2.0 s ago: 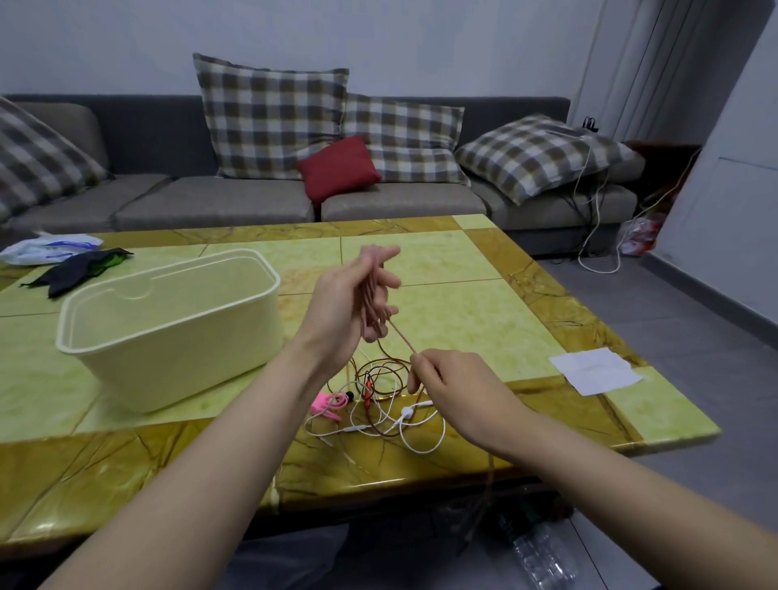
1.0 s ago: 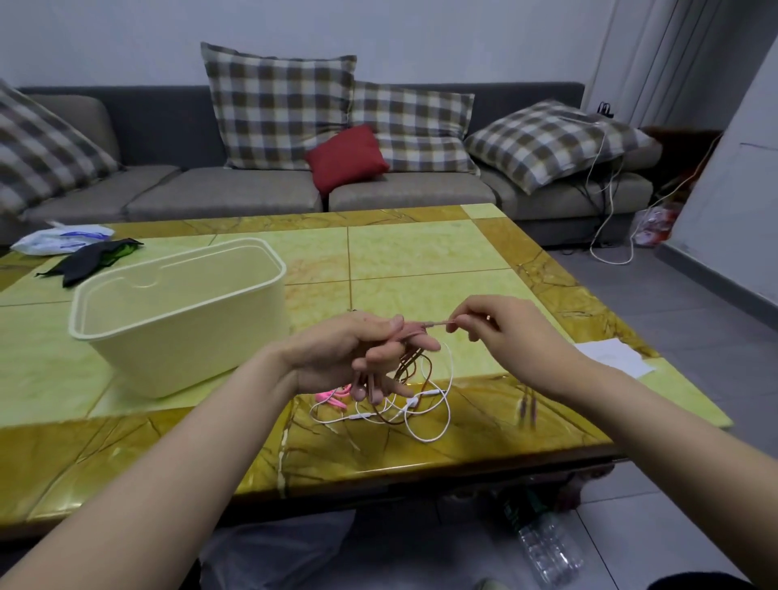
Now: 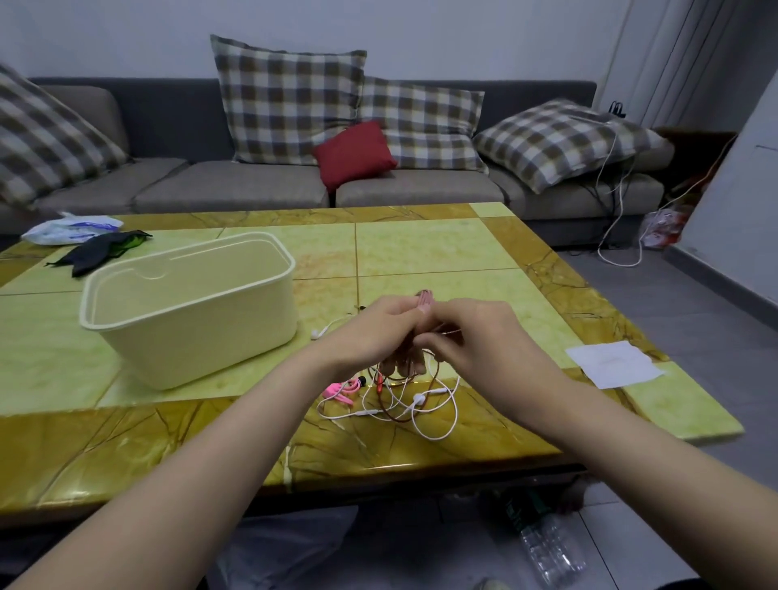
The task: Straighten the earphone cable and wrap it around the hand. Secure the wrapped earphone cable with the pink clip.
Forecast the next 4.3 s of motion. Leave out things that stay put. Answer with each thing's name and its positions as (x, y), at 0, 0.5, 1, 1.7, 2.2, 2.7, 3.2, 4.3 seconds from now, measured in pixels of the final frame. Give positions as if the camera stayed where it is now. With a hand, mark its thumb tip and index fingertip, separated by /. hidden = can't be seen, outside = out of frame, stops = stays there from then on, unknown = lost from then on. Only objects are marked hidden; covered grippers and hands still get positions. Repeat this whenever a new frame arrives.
pink earphone cable: (419, 319) (404, 355) (416, 386) (414, 401) (398, 427) (386, 420) (300, 344) (304, 365)
pink magnetic clip: (338, 391) (338, 391) (338, 391) (338, 391) (338, 391) (338, 391) (325, 390) (326, 377)
left hand: (435, 300)/(442, 337) (427, 351)/(420, 356) (415, 360)/(415, 369) (408, 415)/(392, 418) (411, 438)/(399, 461) (380, 424)/(374, 430) (302, 355)/(306, 368) (328, 371)/(333, 376)
right hand: (413, 336)/(412, 338) (420, 330)/(429, 321) (415, 363)/(432, 367) (402, 374)/(421, 401) (390, 397)/(388, 363) (375, 430)/(383, 433) (326, 377)/(320, 371) (323, 382)/(322, 369)

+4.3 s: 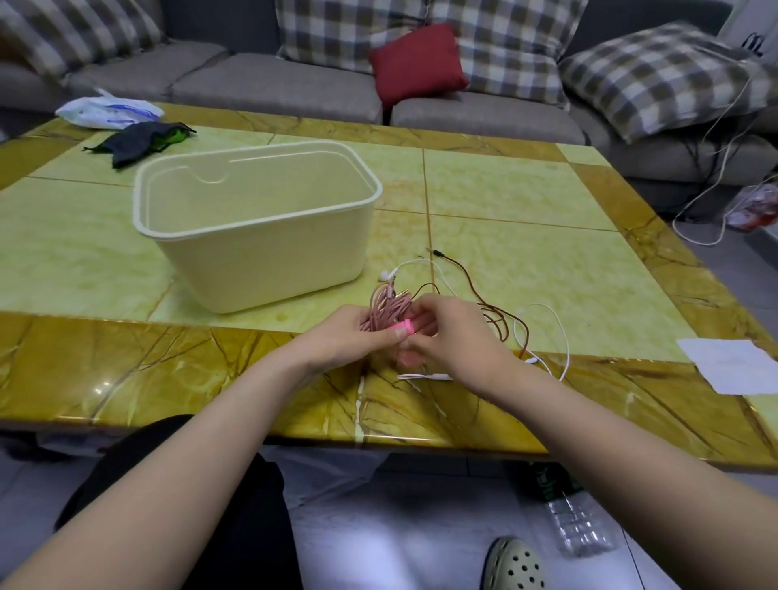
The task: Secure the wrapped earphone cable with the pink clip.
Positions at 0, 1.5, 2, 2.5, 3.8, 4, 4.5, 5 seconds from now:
pink earphone cable: (383, 313) (379, 310) (382, 317) (376, 307) (370, 315) (358, 308) (356, 306) (372, 317)
pink magnetic clip: (406, 331) (404, 339) (410, 347) (407, 340) (402, 341) (387, 343) (386, 343) (405, 333)
pink magnetic clip: (408, 346) (401, 352) (411, 357) (414, 343) (403, 366) (411, 371) (396, 364) (413, 375)
left hand: (414, 326)/(412, 330) (406, 323)/(406, 341) (413, 330)/(417, 344) (404, 320)/(394, 347) (404, 325)/(380, 351) (393, 314)/(384, 347) (389, 312)/(363, 339) (410, 325)/(400, 348)
right hand: (403, 336)/(403, 320) (404, 337)/(399, 321) (402, 336)/(398, 328) (409, 324)/(405, 316) (401, 339)/(396, 325) (417, 347)/(420, 332) (389, 369)/(397, 353) (397, 339)/(393, 308)

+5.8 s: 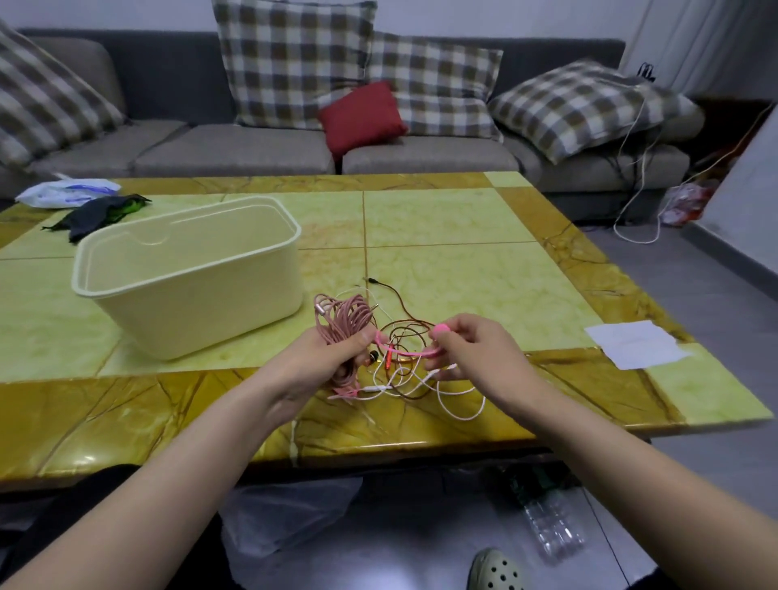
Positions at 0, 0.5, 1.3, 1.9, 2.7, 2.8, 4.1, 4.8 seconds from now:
pink earphone cable: (346, 328) (385, 329) (445, 402) (422, 395) (447, 355) (445, 362) (432, 384) (408, 382)
pink magnetic clip: (411, 349) (419, 349) (424, 342) (430, 364) (447, 328) (443, 337) hidden hidden
left hand: (380, 327)/(388, 349) (422, 334)/(424, 376) (470, 439)/(470, 456) (459, 413)/(451, 435) (427, 361)/(438, 344) (422, 357)/(439, 342) (395, 385)/(412, 362) (396, 374)/(394, 382)
right hand: (434, 328)/(428, 337) (400, 375)/(402, 388) (437, 323)/(432, 344) (426, 366)/(440, 377) (441, 320)/(459, 360) (440, 327)/(460, 369) (433, 356)/(430, 360) (421, 349)/(407, 348)

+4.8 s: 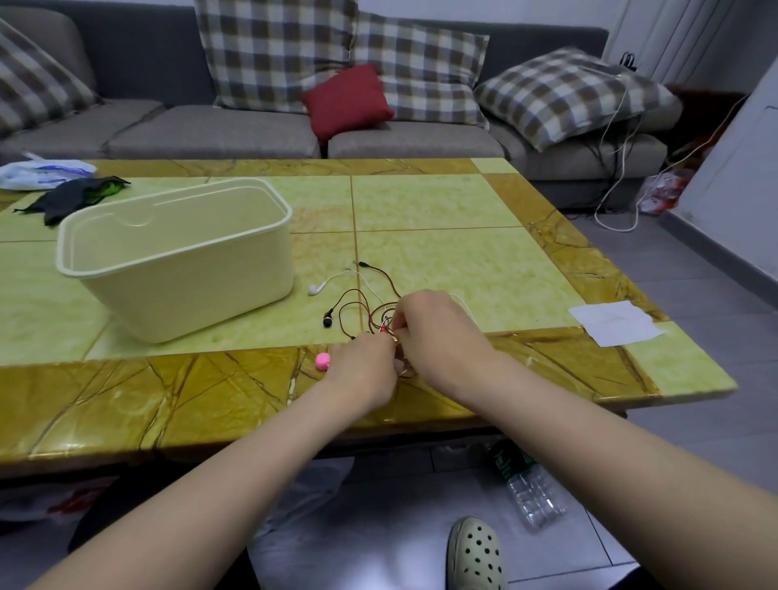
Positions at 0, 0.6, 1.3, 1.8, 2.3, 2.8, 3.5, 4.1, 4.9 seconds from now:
pink earphone cable: (400, 359) (403, 349) (465, 427) (416, 410) (440, 374) (428, 378) (445, 353) (431, 345) (423, 379)
pink magnetic clip: hidden (406, 359) (445, 426) (439, 406) (458, 350) (450, 347) (448, 338) (435, 335) (433, 349)
left hand: (388, 352)/(386, 360) (403, 356)/(409, 378) (452, 432)/(441, 455) (430, 395)/(444, 404) (444, 339)/(467, 360) (446, 352)/(442, 363) (445, 335)/(447, 351) (431, 326)/(446, 336) (434, 353)/(435, 368)
right hand: (413, 326)/(399, 326) (415, 369)/(413, 359) (439, 410)/(422, 381) (428, 371)/(399, 347) (454, 339)/(436, 317) (449, 348)/(446, 317) (486, 325)/(482, 294) (434, 361)/(427, 350) (436, 362)/(429, 359)

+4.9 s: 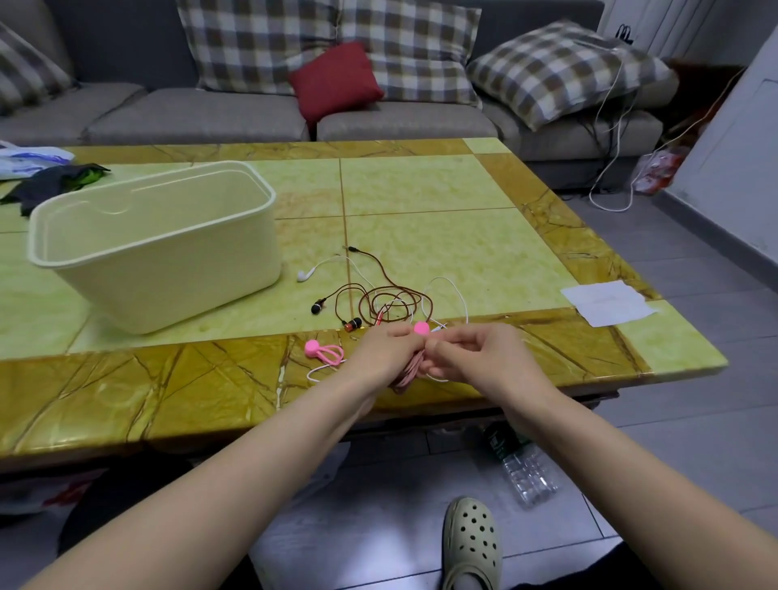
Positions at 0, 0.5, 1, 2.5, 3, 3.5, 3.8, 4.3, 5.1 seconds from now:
pink earphone cable: (412, 364) (424, 362) (447, 364) (436, 352) (436, 350) (429, 331) (425, 332) (429, 331) (430, 318)
pink magnetic clip: (422, 333) (434, 334) (445, 338) (446, 335) (449, 327) (451, 322) (444, 330) (446, 331) (439, 317)
left hand: (424, 338)/(424, 352) (435, 341)/(438, 354) (443, 339)/(452, 357) (448, 354)/(448, 349) (448, 336)/(452, 331) (453, 325)/(448, 322) (443, 331)/(438, 327) (445, 330)/(446, 323) (440, 308)/(417, 290)
right hand: (425, 346)/(418, 343) (430, 356)/(439, 354) (437, 347)/(443, 344) (437, 339)/(443, 328) (442, 331)/(449, 339) (449, 328)/(440, 325) (447, 327)/(434, 328) (446, 339)/(440, 335) (434, 309)/(434, 325)

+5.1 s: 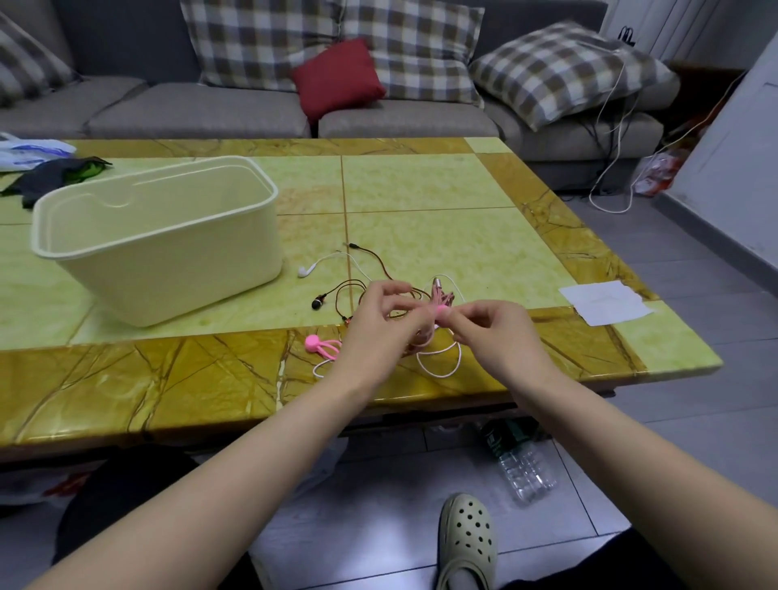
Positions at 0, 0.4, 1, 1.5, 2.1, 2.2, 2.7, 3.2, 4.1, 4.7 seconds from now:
pink earphone cable: (430, 314) (416, 319) (415, 302) (407, 284) (401, 295) (403, 300) (394, 308) (405, 310) (400, 300) (362, 268)
pink magnetic clip: (439, 313) (428, 307) (422, 298) (414, 283) (412, 286) (415, 290) (410, 296) (419, 299) (416, 292) (367, 267)
left hand: (440, 304)/(417, 286) (430, 302)/(432, 317) (428, 284)/(435, 294) (414, 272)/(419, 271) (408, 276)/(408, 286) (412, 283)/(410, 288) (404, 291)/(419, 296) (414, 299)/(420, 298) (410, 285)/(422, 278) (382, 274)/(376, 262)
right hand: (434, 305)/(433, 321) (424, 306)/(424, 302) (426, 291)/(426, 291) (420, 263)/(417, 265) (404, 284)/(409, 286) (406, 286)/(411, 291) (407, 290)/(414, 299) (411, 300)/(413, 298) (408, 291)/(409, 290) (373, 294)/(375, 264)

